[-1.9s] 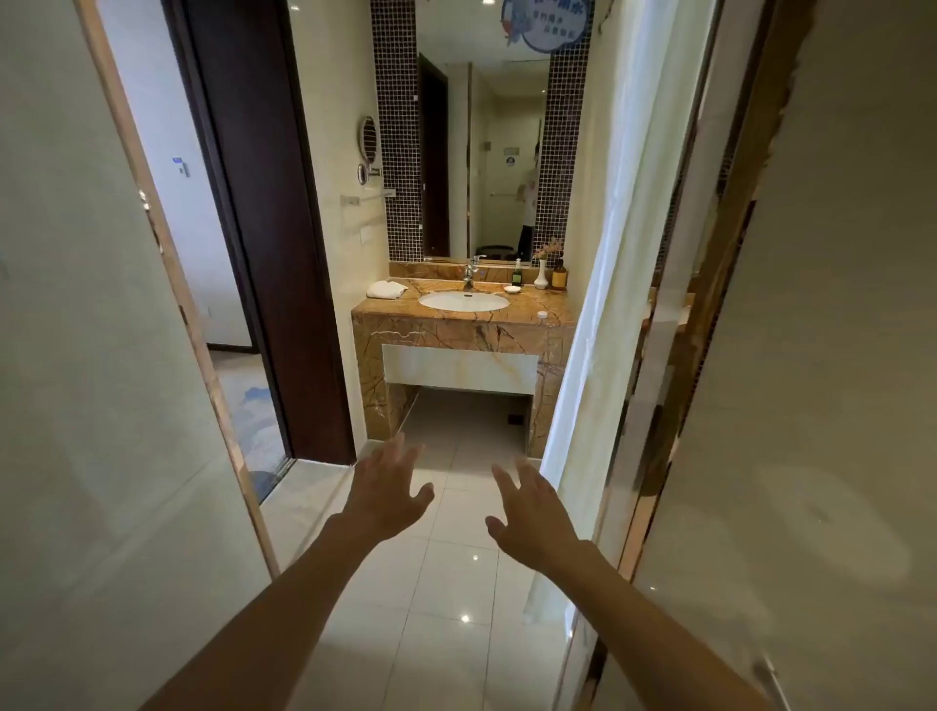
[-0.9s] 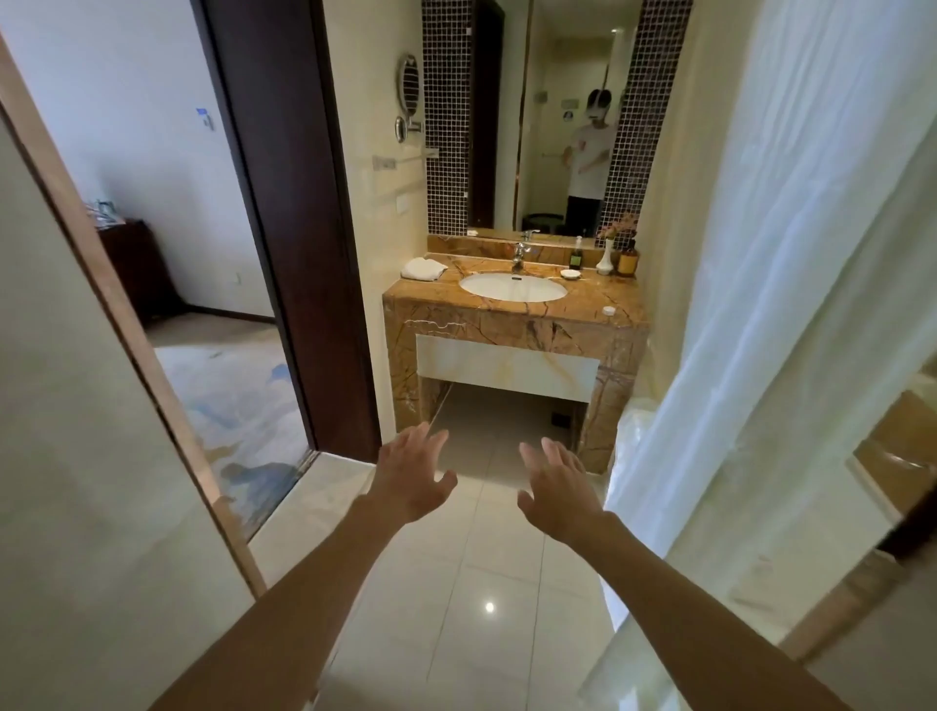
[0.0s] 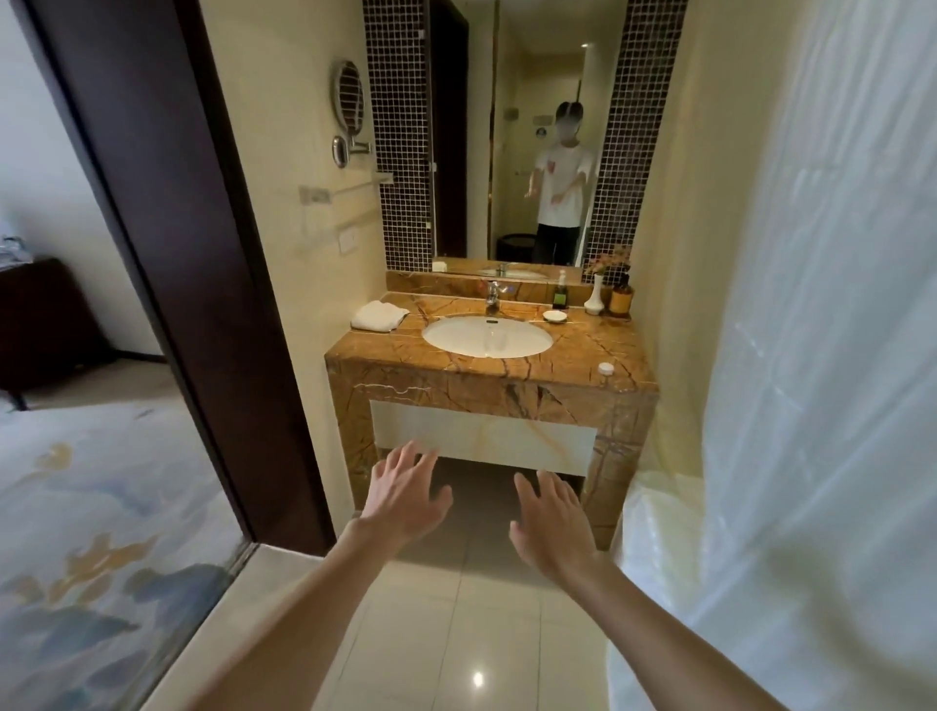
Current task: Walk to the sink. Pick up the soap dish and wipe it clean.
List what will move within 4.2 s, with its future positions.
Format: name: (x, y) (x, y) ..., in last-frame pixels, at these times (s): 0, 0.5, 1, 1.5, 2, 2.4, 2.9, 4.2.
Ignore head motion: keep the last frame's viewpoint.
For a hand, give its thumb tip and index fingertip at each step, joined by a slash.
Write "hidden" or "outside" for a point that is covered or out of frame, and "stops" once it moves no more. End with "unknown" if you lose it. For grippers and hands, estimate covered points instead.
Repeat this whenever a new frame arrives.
left hand: (450, 482)/(438, 441) (474, 395)/(468, 366) (508, 353)/(504, 333) (525, 322)/(522, 306) (526, 306)/(523, 298) (530, 307)/(528, 299) (541, 304)/(537, 300) (542, 322)/(545, 323)
right hand: (512, 514)/(518, 466) (519, 418)/(528, 388) (542, 375)/(547, 353) (551, 336)/(553, 318) (550, 315)/(549, 307) (549, 314)/(550, 307) (563, 308)/(563, 303) (565, 313)/(564, 318)

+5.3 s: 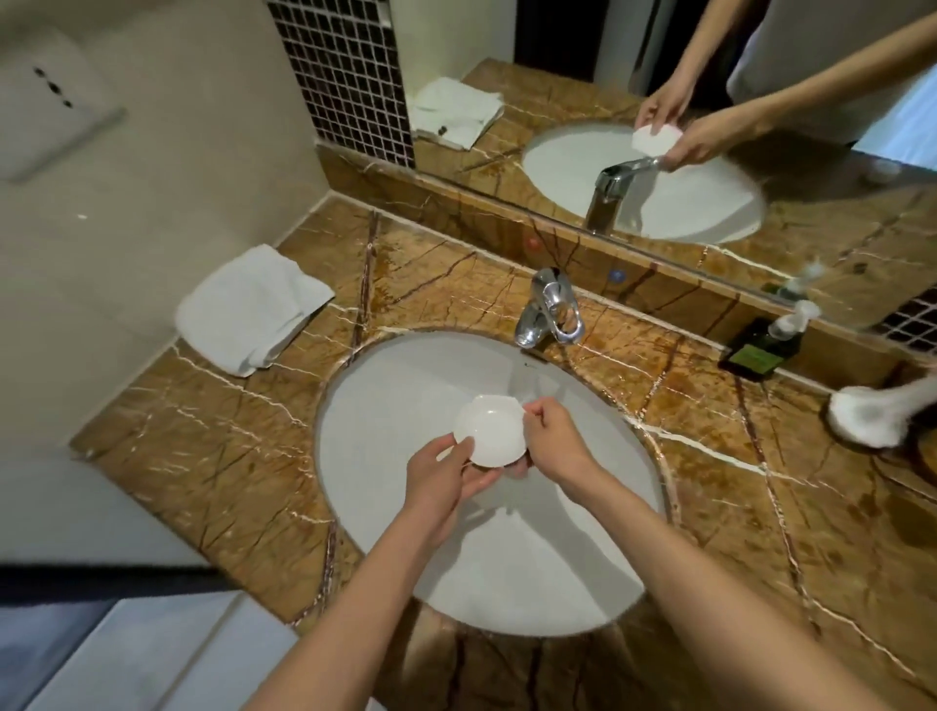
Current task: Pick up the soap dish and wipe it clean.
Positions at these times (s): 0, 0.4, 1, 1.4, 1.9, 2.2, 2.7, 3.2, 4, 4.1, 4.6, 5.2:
small white soap dish: (490, 431) (340, 405) (196, 370) (189, 357) (192, 348) (190, 356) (198, 367) (207, 368) (210, 371) (212, 368) (212, 368) (206, 364)
white hand towel: (250, 309) (250, 309) (277, 312) (284, 316) (254, 303) (264, 308) (265, 320) (272, 320) stops
left hand: (471, 442)/(468, 438) (315, 416)/(320, 411) (166, 379)/(171, 374) (165, 364)/(168, 360) (172, 340)/(174, 334) (179, 348)/(176, 338) (179, 362)/(170, 355) (178, 361)/(193, 360) (180, 364)/(193, 354) (183, 362)/(195, 352) (183, 365)/(186, 349) (176, 365)/(181, 351)
right hand: (530, 412)/(521, 420) (376, 390)/(369, 395) (272, 313)/(295, 296) (278, 315)/(299, 301) (182, 325)/(172, 289) (187, 341)/(181, 323) (210, 344)/(195, 332) (204, 343)/(188, 329) (227, 336)/(219, 330) (228, 337)/(218, 329) (231, 355)/(221, 349) (261, 318)/(244, 311)

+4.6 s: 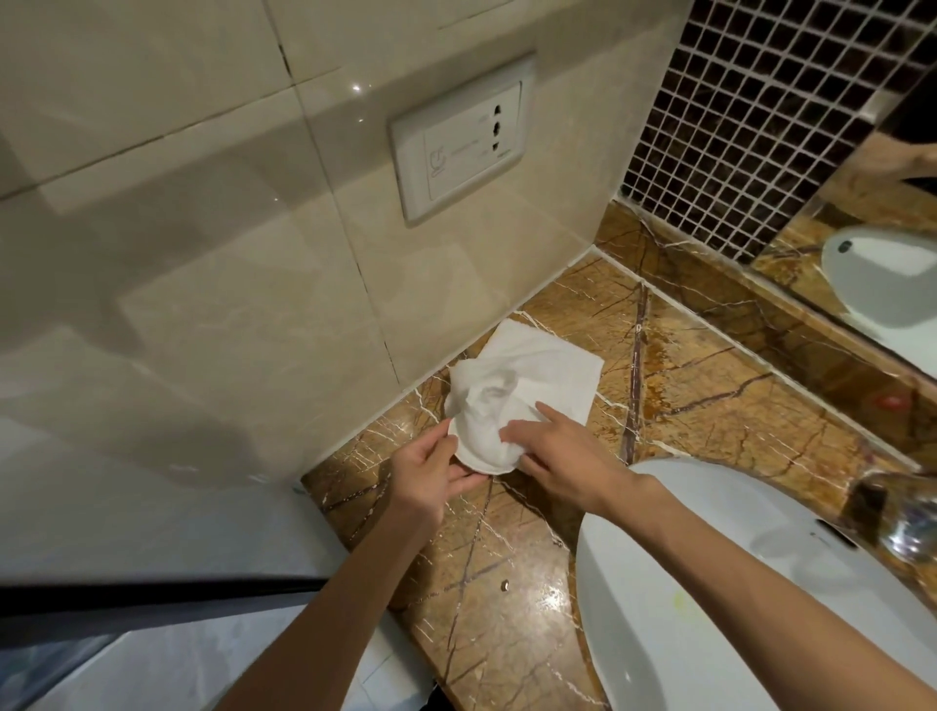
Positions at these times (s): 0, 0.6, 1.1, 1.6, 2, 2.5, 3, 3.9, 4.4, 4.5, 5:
small white soap dish: (485, 452) (482, 447) (531, 421) (521, 424) (513, 426) (504, 429) (489, 425) (489, 420) (503, 428) (502, 427) (522, 434)
white hand towel: (521, 387) (526, 391) (531, 382) (530, 378) (535, 384) (546, 375) (544, 377) stops
left hand: (458, 441)/(460, 420) (455, 443)/(458, 424) (507, 420)/(521, 391) (548, 397)/(511, 374) (522, 385)/(512, 373) (498, 393)/(516, 393) (478, 390)/(496, 394) (475, 391)/(472, 394) (497, 410)/(490, 378) (505, 414)/(487, 378) (547, 464)/(542, 397)
right hand: (516, 447)/(499, 432) (561, 415)/(545, 401) (552, 430)/(553, 400) (542, 401)/(560, 378) (550, 401)/(541, 385) (539, 392)/(529, 377) (545, 398)/(534, 387) (522, 416)/(512, 400) (566, 407)/(559, 401) (574, 406)/(568, 400) (562, 409)/(554, 396)

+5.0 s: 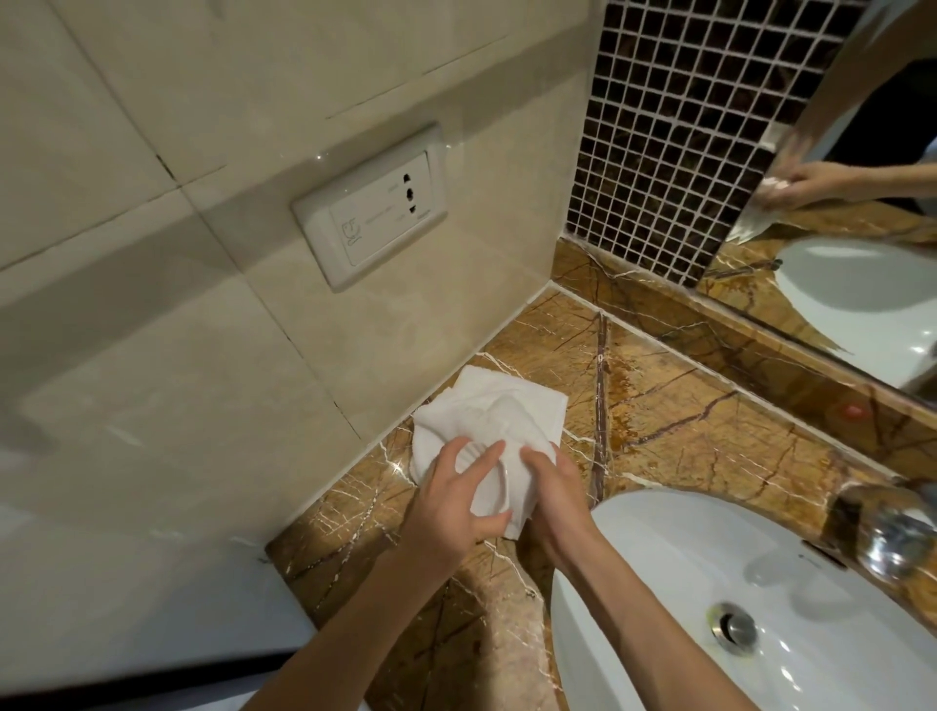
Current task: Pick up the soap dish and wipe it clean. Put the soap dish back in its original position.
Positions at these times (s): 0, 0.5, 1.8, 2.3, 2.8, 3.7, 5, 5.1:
small white soap dish: (482, 481) (471, 468) (470, 467) (460, 463) (468, 465) (595, 489) outside outside
white hand towel: (495, 428) (498, 431) (498, 429) (498, 430) (500, 431) (482, 408) stops
left hand: (510, 510)/(500, 440) (498, 490)/(481, 426) (500, 476)/(473, 422) (495, 476)/(462, 421) (499, 481)/(470, 425) (600, 523)/(603, 431) outside outside
right hand: (520, 452)/(512, 438) (521, 462)/(513, 449) (515, 455)/(506, 444) (515, 459)/(502, 447) (535, 436)/(526, 426) (599, 499)/(587, 485) outside outside

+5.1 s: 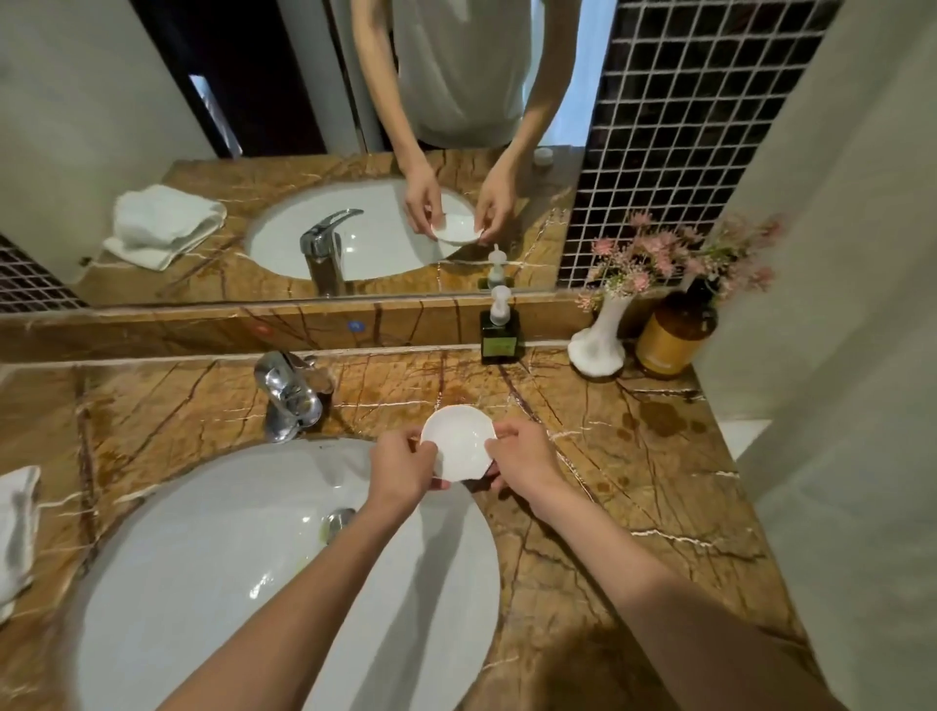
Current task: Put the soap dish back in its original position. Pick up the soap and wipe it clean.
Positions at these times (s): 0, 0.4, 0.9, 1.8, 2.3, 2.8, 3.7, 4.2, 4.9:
small white soap dish: (458, 443) (449, 417) (437, 402) (445, 399) stops
left hand: (425, 448)/(430, 435) (432, 442)/(426, 431) (415, 423)/(418, 418) (426, 426)/(426, 422) (427, 408)/(425, 394) (492, 520)/(485, 470) outside outside outside
right hand: (491, 442)/(486, 430) (476, 403)/(469, 401) (445, 373)/(454, 353) (479, 392)/(468, 373) (459, 407)/(466, 381) (512, 519)/(507, 463) outside outside outside

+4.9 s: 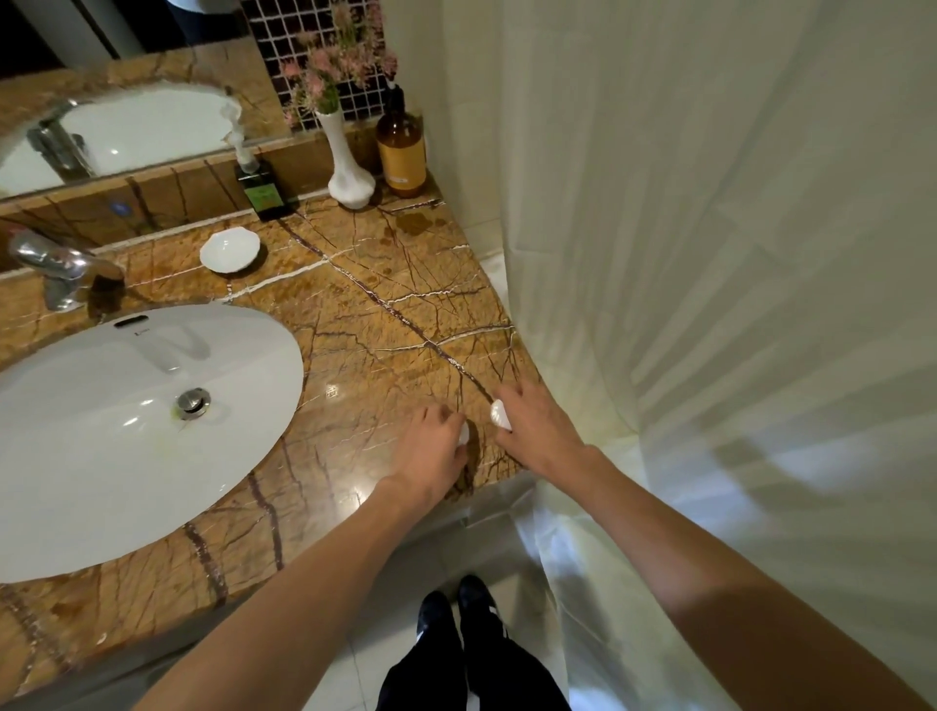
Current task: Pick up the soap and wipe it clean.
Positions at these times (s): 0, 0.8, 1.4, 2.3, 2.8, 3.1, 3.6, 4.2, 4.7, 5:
small round white soap: (501, 415) (413, 377) (265, 306) (219, 251) (233, 243) hidden hidden hidden hidden hidden
small round white soap: (463, 434) (385, 393) (237, 329) (197, 278) (220, 245) (226, 246) (236, 246) (248, 247) (231, 247) (231, 247)
left hand: (461, 447)/(462, 414) (397, 405)/(383, 373) (239, 339)/(229, 325) (197, 286)/(193, 275) (227, 250)/(216, 235) (246, 252)/(235, 234) (245, 257)/(234, 238) (246, 252)/(245, 241) (198, 287)/(184, 256) (72, 403)/(39, 373)
right hand: (496, 428)/(495, 388) (408, 387)/(399, 352) (266, 319)/(266, 297) (222, 255)/(221, 239) (253, 234)/(243, 220) (278, 237)/(271, 227) (270, 241)/(260, 230) (273, 247)/(262, 234) (210, 276)/(195, 252) (100, 381)/(75, 352)

